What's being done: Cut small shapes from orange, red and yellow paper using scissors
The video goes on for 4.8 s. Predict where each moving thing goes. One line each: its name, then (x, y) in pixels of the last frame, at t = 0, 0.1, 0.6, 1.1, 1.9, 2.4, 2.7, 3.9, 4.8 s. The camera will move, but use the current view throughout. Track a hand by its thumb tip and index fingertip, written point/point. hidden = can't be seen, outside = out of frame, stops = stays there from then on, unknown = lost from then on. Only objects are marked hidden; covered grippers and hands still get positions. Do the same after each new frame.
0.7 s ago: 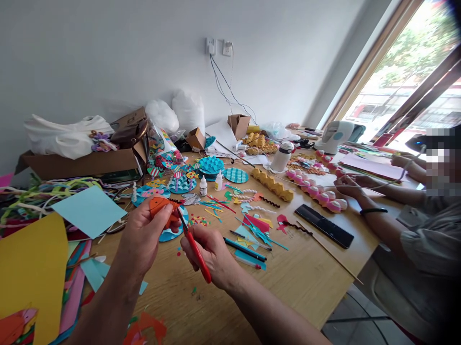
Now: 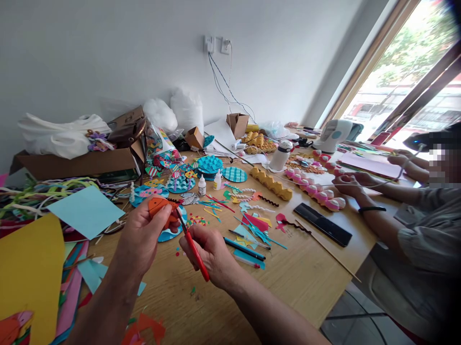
red-handled scissors: (193, 244) (193, 244) (196, 246) (197, 247) (198, 247) (198, 246) (199, 247) (203, 240) (207, 245)
orange paper cutout: (161, 206) (161, 206) (162, 206) (164, 208) (166, 208) (167, 209) (167, 210) (181, 224) (189, 224)
left hand: (172, 204)/(172, 212) (173, 205)/(172, 212) (178, 207)/(175, 212) (178, 210)/(176, 215) (180, 211)/(179, 217) (181, 211)/(179, 217) (181, 212)/(180, 217) (185, 211)/(181, 214) (189, 213)/(186, 218)
right hand: (179, 241)/(191, 254) (180, 240)/(192, 254) (179, 243)/(196, 254) (181, 246)/(201, 255) (183, 246)/(203, 255) (186, 244)/(205, 253) (186, 243)/(204, 253) (189, 240)/(200, 251) (194, 236)/(197, 251)

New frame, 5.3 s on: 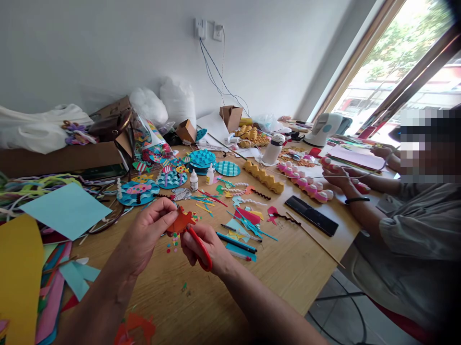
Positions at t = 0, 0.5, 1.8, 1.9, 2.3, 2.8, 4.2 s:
red-handled scissors: (197, 243) (197, 243) (193, 248) (192, 248) (192, 247) (194, 249) (196, 227)
orange paper cutout: (179, 221) (181, 221) (164, 236) (162, 237) (160, 242) (162, 242) (168, 241)
left hand: (180, 211)/(177, 216) (181, 211)/(177, 217) (167, 224)/(161, 230) (165, 226)/(159, 232) (161, 230)/(154, 237) (166, 229)/(157, 237) (172, 230)/(163, 239)
right hand: (180, 234)/(186, 249) (178, 234)/(186, 249) (174, 248)/(191, 256) (174, 251)/(191, 257) (175, 251)/(191, 259) (174, 257)/(192, 260) (177, 245)/(186, 235)

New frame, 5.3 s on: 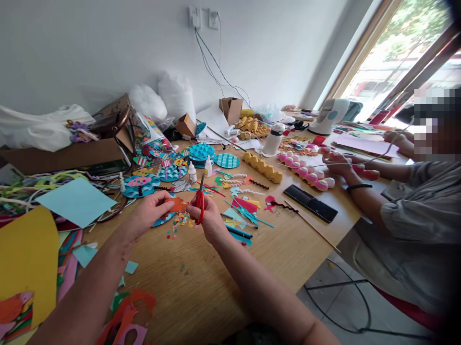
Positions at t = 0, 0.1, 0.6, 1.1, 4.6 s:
red-handled scissors: (200, 200) (199, 202) (192, 210) (174, 229) (184, 278)
orange paper cutout: (176, 205) (174, 206) (176, 204) (130, 210) hidden
bunch of multicolored paper scraps: (130, 320) (130, 320) (130, 320) (130, 320) (122, 309)
left hand: (179, 202)/(173, 207) (175, 203)/(169, 208) (176, 200)/(172, 204) (136, 202)/(133, 200) (111, 156)/(146, 152)
right hand: (184, 207)/(193, 204) (184, 208)/(193, 204) (177, 215)/(185, 211) (174, 227)/(183, 227) outside

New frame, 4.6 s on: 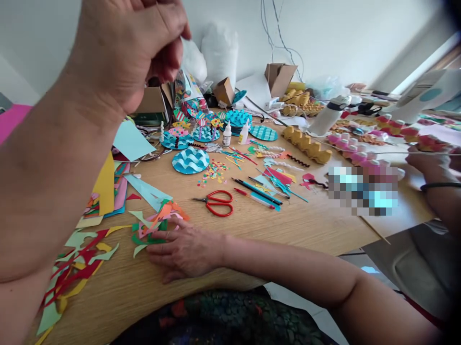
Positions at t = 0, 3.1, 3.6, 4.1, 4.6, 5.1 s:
red paper piece: (279, 177) (279, 177) (279, 177) (276, 174) (274, 172) (277, 165)
bunch of multicolored paper scraps: (157, 226) (170, 223) stops
left hand: (191, 23)/(210, 58) (168, 202)/(169, 212) unknown
right hand: (160, 286)/(154, 264) (212, 216)/(214, 212) (212, 217)/(212, 212) (280, 177)/(283, 174) (280, 179)/(282, 179) (284, 174)/(287, 174)

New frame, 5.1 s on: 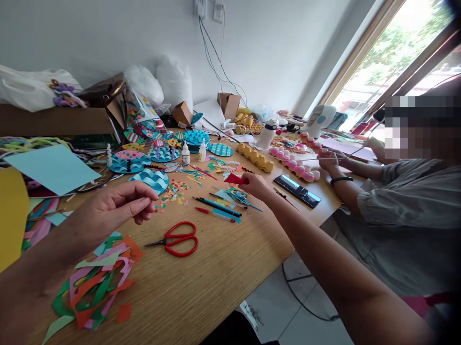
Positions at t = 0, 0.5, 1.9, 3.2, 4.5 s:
red-handled scissors: (175, 240) (175, 240) (189, 216) (174, 209) (172, 215)
red paper piece: (233, 179) (173, 193) (120, 180) (101, 164) (126, 173)
left hand: (154, 200)/(157, 202) (183, 203)/(183, 202) (148, 185)/(140, 190) (139, 181)/(137, 187) (152, 189)/(150, 191)
right hand: (240, 186)/(242, 186) (171, 215)/(182, 208) (185, 224)/(191, 224) (156, 207)/(168, 216) (156, 215)/(176, 221)

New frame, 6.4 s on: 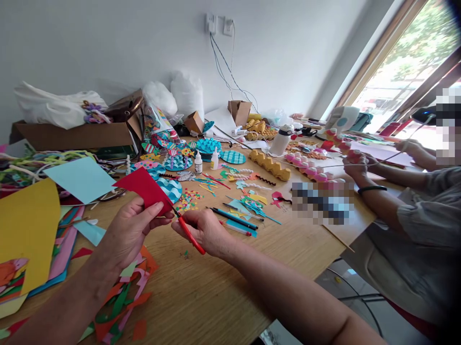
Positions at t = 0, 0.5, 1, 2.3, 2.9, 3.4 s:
red paper piece: (145, 190) (145, 190) (148, 193) (154, 199) (154, 201) (155, 205)
left hand: (169, 203)/(164, 206) (168, 202)/(165, 204) (167, 202)/(161, 209) (170, 209)/(161, 218) (164, 202)/(159, 212) (167, 205)/(161, 216)

